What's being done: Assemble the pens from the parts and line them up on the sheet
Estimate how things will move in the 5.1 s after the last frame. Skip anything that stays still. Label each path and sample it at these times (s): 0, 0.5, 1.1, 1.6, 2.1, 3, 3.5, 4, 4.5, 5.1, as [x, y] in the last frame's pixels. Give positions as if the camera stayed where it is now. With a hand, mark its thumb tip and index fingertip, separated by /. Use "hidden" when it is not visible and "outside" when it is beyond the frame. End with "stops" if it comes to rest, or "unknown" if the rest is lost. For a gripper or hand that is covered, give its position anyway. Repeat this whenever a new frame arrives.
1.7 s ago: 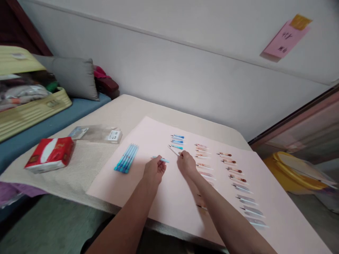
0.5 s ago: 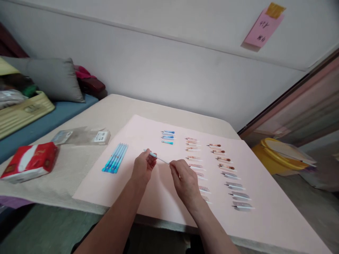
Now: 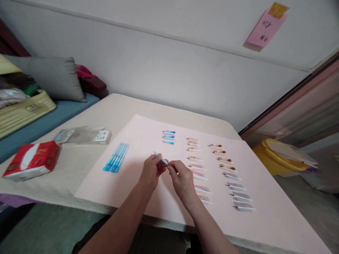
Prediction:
pale teal pen front section: [161, 158] [159, 159] [151, 153] [144, 152] [140, 151] [137, 150] stops
thin white pen refill: [167, 163] [166, 162] [160, 157] [154, 152] [151, 150] stops
teal pen barrel: [169, 143] [169, 143] [167, 143] [167, 154] [168, 156] stops
left hand: [163, 154]/[162, 159] [161, 157]/[160, 158] [152, 151]/[151, 152] [144, 150]/[143, 150] [141, 149]/[140, 149] stops
right hand: [170, 166]/[167, 167] [168, 165]/[169, 167] [170, 144]/[169, 142] [171, 158]/[169, 158] [173, 158]/[171, 158] [167, 145]/[165, 146] [166, 150]/[164, 151] [165, 153]/[164, 154] [163, 152]/[163, 151] [167, 155]/[164, 154]

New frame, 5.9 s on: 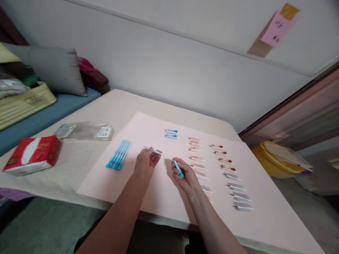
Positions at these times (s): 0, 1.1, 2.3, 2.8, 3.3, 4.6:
pale teal pen front section: [153, 150] [163, 152] [165, 154] [165, 153] [163, 153] [166, 154]
teal pen barrel: [179, 169] [176, 167] [175, 166] [175, 164] [172, 163] [175, 169]
left hand: [153, 148]/[153, 149] [167, 151]/[165, 154] [169, 153]/[168, 155] [171, 153]/[169, 157] [169, 153]/[167, 151] [171, 155]/[164, 146]
right hand: [176, 164]/[174, 160] [175, 163]/[174, 162] [172, 164]/[173, 164] [173, 163]/[168, 163] [172, 163]/[169, 168] [173, 162]/[171, 167]

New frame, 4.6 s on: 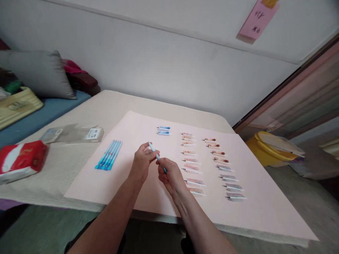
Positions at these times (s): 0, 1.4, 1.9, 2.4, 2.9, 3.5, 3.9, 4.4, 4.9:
pale teal pen front section: [154, 150] [155, 149] [144, 144] [127, 145] [125, 151] [122, 149] stops
teal pen barrel: [162, 165] [163, 166] [154, 162] [135, 164] [119, 166] [113, 165] stops
left hand: [157, 151]/[152, 143] [160, 154]/[159, 151] [148, 147]/[148, 144] [127, 151]/[126, 148] [151, 167]/[142, 154] [145, 163]/[136, 150] [143, 162]/[134, 150] [142, 158]/[134, 150] [152, 159]/[148, 152]
right hand: [160, 159]/[159, 163] [163, 156]/[159, 162] [164, 157]/[160, 162] [171, 158]/[169, 160] [173, 158]/[171, 160] [169, 160]/[167, 162] [168, 160]/[166, 162] [166, 161]/[164, 163] [167, 154]/[166, 157]

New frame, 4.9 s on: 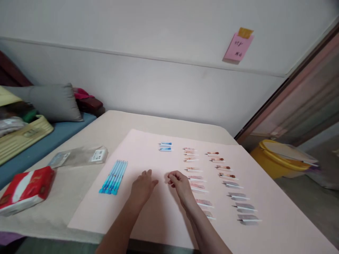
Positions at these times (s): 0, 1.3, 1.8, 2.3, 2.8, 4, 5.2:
pale blue pen front section: [164, 150] [161, 173] [161, 181] [155, 177] [146, 172] [161, 174] [144, 166]
thin white pen refill: [169, 151] [164, 176] [163, 184] [164, 184] [161, 178] [167, 181] [155, 172]
left hand: [155, 179]/[151, 171] [155, 176]/[156, 176] [162, 183]/[161, 183] [156, 176]/[155, 175] [145, 170]/[143, 169] [164, 174]/[162, 175] [147, 165]/[146, 166]
right hand: [170, 174]/[169, 177] [166, 177]/[166, 177] [166, 183]/[166, 185] [168, 182]/[167, 184] [168, 185]/[167, 187] [169, 183]/[169, 187] [167, 152]/[166, 152]

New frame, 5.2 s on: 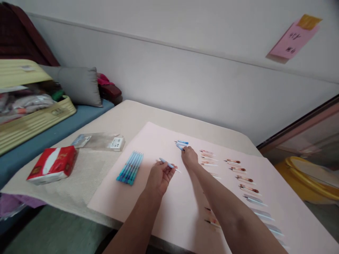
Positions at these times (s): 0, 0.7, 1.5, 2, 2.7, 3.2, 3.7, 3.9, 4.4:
pale blue pen front section: [166, 163] [163, 162] [172, 164] [171, 164] [173, 164] [171, 165] [178, 165] [177, 163] [174, 164]
blue pen barrel: [180, 147] [184, 177] [185, 177] [185, 179] [186, 180] [185, 180] [189, 188] [188, 185] [183, 183]
left hand: [168, 162]/[167, 163] [166, 161]/[164, 162] [178, 166]/[175, 167] [177, 164]/[175, 166] [178, 166]/[175, 162] [177, 166]/[173, 161] [182, 167]/[180, 162] [180, 165]/[180, 162] [180, 167]/[176, 161]
right hand: [184, 151]/[183, 151] [190, 182]/[185, 179] [192, 184]/[187, 185] [191, 186]/[186, 185] [189, 185]/[187, 185] [189, 186]/[185, 186] [190, 189]/[187, 192] [188, 188]/[186, 190] [185, 189]/[183, 192]

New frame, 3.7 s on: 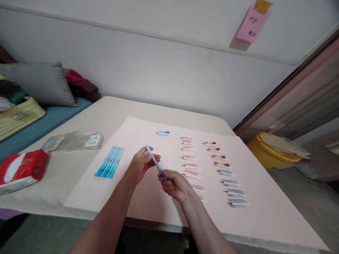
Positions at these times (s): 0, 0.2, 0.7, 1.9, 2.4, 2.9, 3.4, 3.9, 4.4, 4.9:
pale blue pen front section: [150, 152] [149, 151] [147, 152] [145, 153] [147, 152] [150, 151] [149, 151] [155, 151] [146, 152] [127, 152]
blue pen barrel: [160, 171] [158, 168] [155, 167] [153, 167] [155, 172] [154, 170] [153, 171] [155, 172] [143, 174] hidden
left hand: [152, 153]/[153, 149] [151, 152]/[153, 149] [151, 154]/[149, 149] [150, 152]/[145, 148] [151, 153]/[145, 146] [154, 158]/[150, 154] [152, 160]/[151, 155] [156, 162]/[155, 158] [143, 161]/[145, 158] [123, 159]/[125, 159]
right hand: [162, 171]/[160, 175] [160, 170]/[159, 174] [158, 172]/[157, 175] [156, 173]/[156, 177] [156, 173]/[156, 176] [154, 171]/[153, 172] [154, 171]/[151, 170] [154, 171]/[154, 174] [156, 170]/[154, 171] [160, 169]/[158, 170]

